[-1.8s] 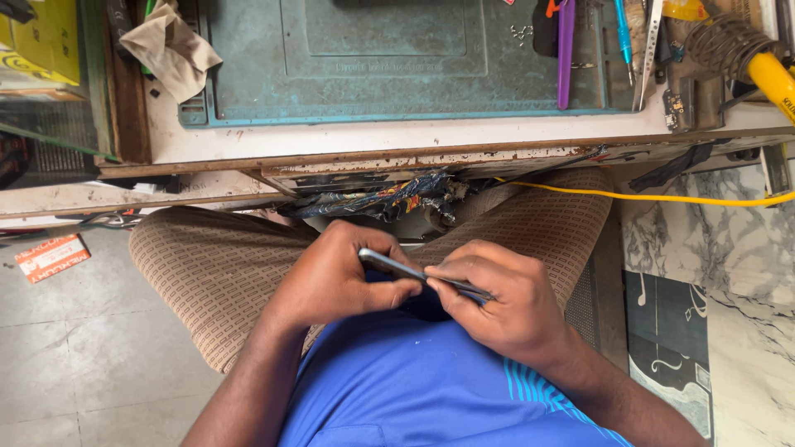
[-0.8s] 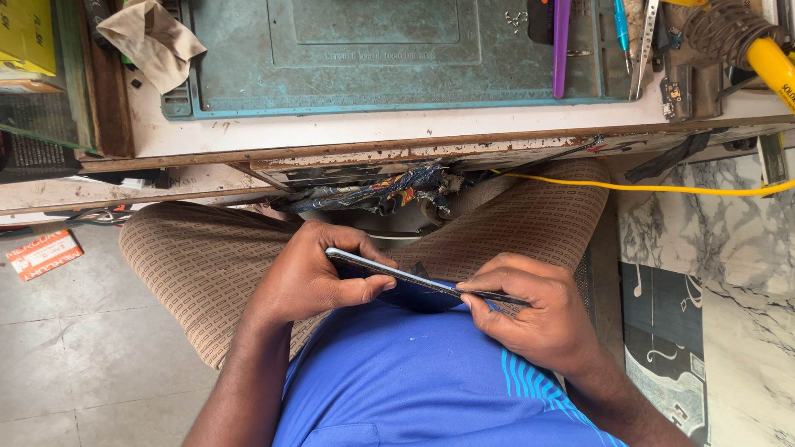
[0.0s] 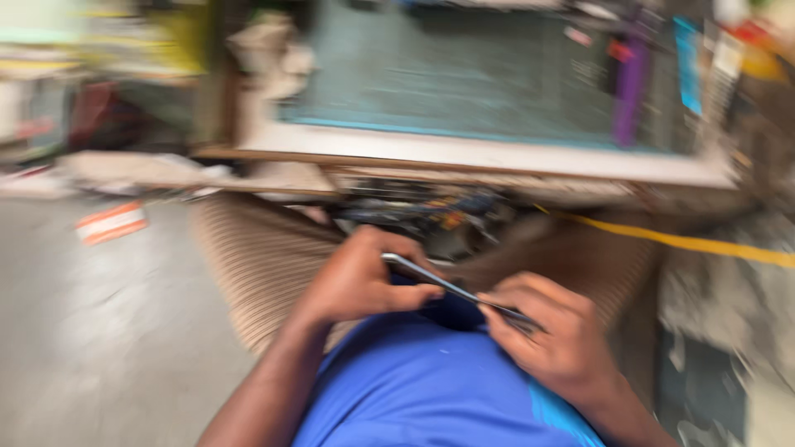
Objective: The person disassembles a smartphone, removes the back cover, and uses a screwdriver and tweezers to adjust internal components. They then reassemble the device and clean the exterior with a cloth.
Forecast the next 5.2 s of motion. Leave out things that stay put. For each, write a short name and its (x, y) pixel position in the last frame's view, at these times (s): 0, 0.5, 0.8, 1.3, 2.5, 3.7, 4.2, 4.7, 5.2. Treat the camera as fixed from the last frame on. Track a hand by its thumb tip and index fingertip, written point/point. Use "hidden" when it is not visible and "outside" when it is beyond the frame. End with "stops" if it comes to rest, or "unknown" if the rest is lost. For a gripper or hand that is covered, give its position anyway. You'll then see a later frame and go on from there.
smartphone with open back: (447, 296) (277, 379) (272, 388) (280, 351) (315, 366) (325, 359) (328, 352) (333, 355) (333, 363)
thin pale blue metal pry tool: (514, 317) (346, 324) (337, 316) hidden (374, 344) (397, 346) (386, 344) (368, 345) (353, 341)
left hand: (430, 298)/(429, 282) (243, 402)/(243, 375) (229, 433)/(229, 408) (261, 386)/(260, 370) (301, 364)/(299, 352) (312, 361)/(312, 346) (315, 353)/(315, 338) (325, 353)/(324, 339) (334, 350)/(321, 334)
right hand: (486, 317)/(483, 296) (331, 343)/(316, 334) (322, 331)/(310, 328) (321, 308)/(314, 299) (360, 356)/(345, 345) (373, 357)/(367, 342) (364, 353)/(360, 337) (345, 347)/(339, 331) (320, 335)/(312, 318)

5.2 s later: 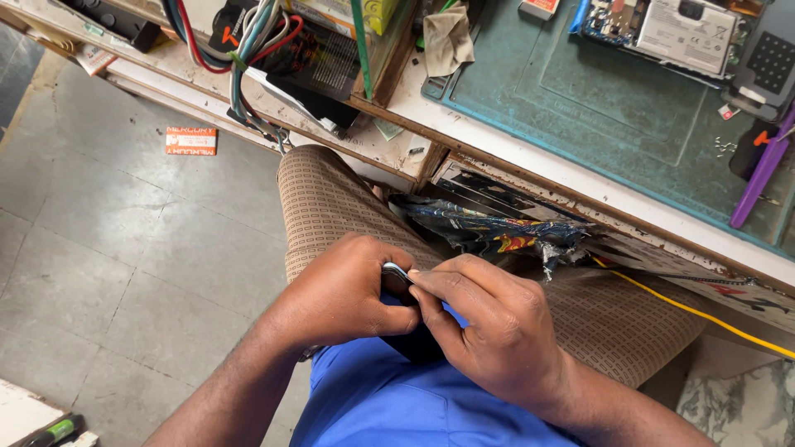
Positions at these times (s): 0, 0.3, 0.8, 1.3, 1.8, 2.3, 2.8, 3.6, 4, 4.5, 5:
smartphone with open back: (412, 323) (424, 326) (434, 326) (452, 320) (456, 321) (461, 329) (470, 345) (532, 404) (502, 359) (524, 372) (557, 315)
thin pale blue metal pry tool: (447, 308) (454, 299) (465, 284) (500, 293) (505, 299) (515, 314) (517, 331) outside outside outside (634, 366)
left hand: (410, 313)/(399, 296) (421, 311)/(419, 289) (436, 305)/(429, 280) (470, 303)/(444, 272) (479, 313)/(454, 282) (482, 306)/(453, 288) (501, 328)/(479, 302) (538, 411)/(536, 383) (536, 394)/(543, 380) (522, 379)/(539, 360) (577, 347)/(540, 309)
right hand: (416, 292)/(418, 275) (418, 282)/(421, 264) (439, 285)/(440, 255) (469, 281)/(472, 266) (478, 288)/(481, 274) (484, 303)/(489, 288) (508, 326)/(494, 305) (581, 427)/(598, 421) (570, 446)/outside (565, 415)/(585, 412) (594, 342)/(613, 328)

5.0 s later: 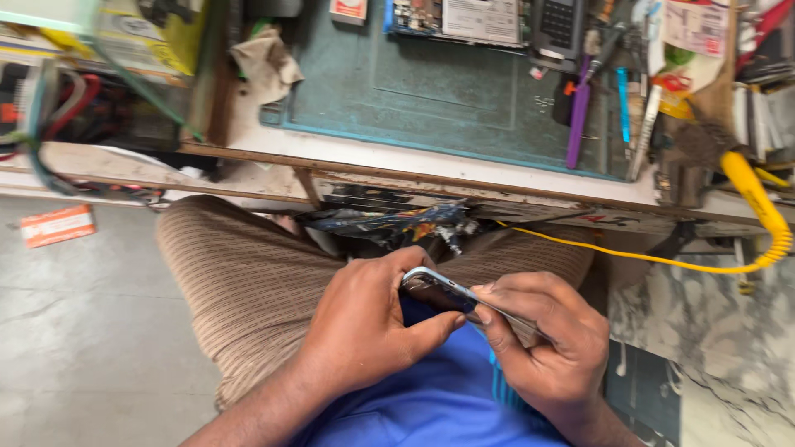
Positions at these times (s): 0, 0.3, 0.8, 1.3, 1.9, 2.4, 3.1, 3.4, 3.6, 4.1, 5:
smartphone with open back: (441, 298) (461, 311) (458, 330) (459, 323) (441, 355) (464, 343) (453, 354) (449, 349) (438, 346) (420, 344) (450, 325)
thin pale blue metal pry tool: (512, 320) (527, 348) (522, 375) (521, 354) (536, 358) (567, 384) (534, 396) (515, 388) (494, 381) (467, 372) (417, 281)
left hand: (463, 321)/(427, 297) (488, 331)/(447, 313) (483, 347)/(442, 335) (484, 348)/(449, 325) (504, 391)/(485, 344) (445, 369)/(461, 294) (441, 359)/(435, 343) (450, 364)/(442, 348) (453, 364)/(446, 347) (452, 362)/(450, 336) (433, 332)/(436, 306)
right hand: (478, 311)/(487, 293) (494, 328)/(503, 311) (494, 347)/(502, 333) (488, 333)/(499, 315) (522, 359)/(508, 332) (531, 376)/(535, 354) (516, 388)/(513, 353) (498, 385)/(492, 347) (467, 368)/(471, 342) (446, 361)/(443, 329) (553, 332)/(505, 260)

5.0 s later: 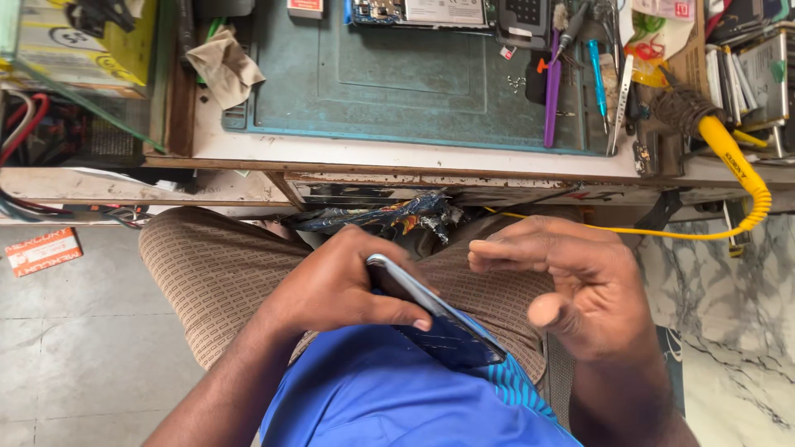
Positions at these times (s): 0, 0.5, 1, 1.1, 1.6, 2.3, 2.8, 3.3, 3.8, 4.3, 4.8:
smartphone with open back: (437, 317) (425, 326) (442, 304) (443, 303) (479, 322) (482, 318) (486, 323) (474, 313) (451, 283) (449, 253) (446, 232)
thin pale blue metal pry tool: (400, 276) (368, 309) (485, 294) (493, 286) (536, 329) (539, 319) (535, 327) (540, 313) (495, 376) (482, 347) (466, 330)
left hand: (420, 326)/(422, 299) (404, 335)/(412, 303) (442, 317)/(431, 283) (451, 323)/(440, 286) (479, 345)/(467, 311) (493, 334)/(468, 303) (494, 339)/(468, 320) (484, 339)/(464, 305) (428, 327)/(457, 287) (440, 290)/(457, 258) (433, 276)/(451, 249)
right hand: (532, 317)/(483, 247) (474, 309)/(451, 271) (441, 305)/(451, 252) (454, 286)/(464, 251) (502, 297)/(517, 288) (509, 305)/(519, 290) (503, 305)/(518, 296) (498, 297)/(509, 276) (493, 371)/(509, 358) (473, 341)/(491, 333) (454, 321)/(474, 322)

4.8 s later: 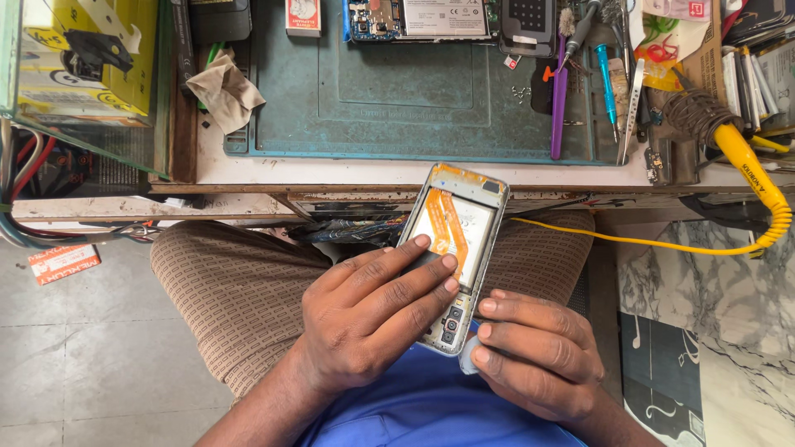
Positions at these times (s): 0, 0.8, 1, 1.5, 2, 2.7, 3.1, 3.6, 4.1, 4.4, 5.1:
smartphone with open back: (450, 257) (420, 274) (425, 258) (399, 286) (400, 290) (398, 272) (405, 273) (404, 279) (407, 282) stops
thin pale blue metal pry tool: (471, 356) (365, 257) (349, 217) (307, 252) (311, 250) (307, 232) (315, 232) (313, 233) (322, 234) (328, 236) (328, 236)
left hand: (437, 304)/(454, 277) (381, 269)/(377, 248) (389, 243)/(375, 205) (382, 300)/(366, 170) (382, 311)/(382, 172) (369, 266)/(395, 178) (362, 262)/(405, 184) (358, 268)/(402, 185) (348, 273)/(408, 188) (356, 272)/(417, 191) (359, 271)/(416, 192)
right hand: (460, 345)/(478, 349) (465, 329)/(459, 279) (460, 321)/(464, 275) (444, 388)/(439, 320) (448, 389)/(444, 332) (463, 333)/(468, 312) (468, 336)/(473, 315) (471, 359)/(475, 318) (467, 341)/(477, 317) stops

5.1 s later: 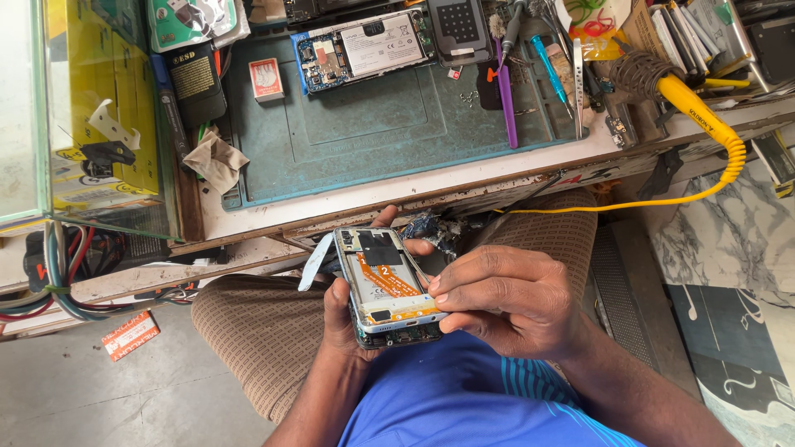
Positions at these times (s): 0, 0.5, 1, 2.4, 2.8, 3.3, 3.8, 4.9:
smartphone with open back: (389, 286) (380, 297) (388, 288) (399, 300) (402, 297) (404, 306) (409, 303) (384, 324)
thin pale blue metal pry tool: (316, 261) (297, 267) (306, 295) (326, 300) (332, 287) (335, 294) (342, 288) (306, 309)
left hand: (340, 284)/(393, 207) (338, 318)/(365, 192) (398, 326)/(339, 191) (395, 321)/(363, 207) (395, 301)/(362, 206) (404, 316)/(359, 214) (412, 308)/(360, 213) (370, 342)/(350, 218)
right hand: (440, 326)/(446, 304) (442, 358)/(447, 332) (452, 391)/(434, 312) (443, 380)/(438, 340) (447, 369)/(441, 329) (453, 381)/(443, 337) (456, 375)/(446, 335) outside

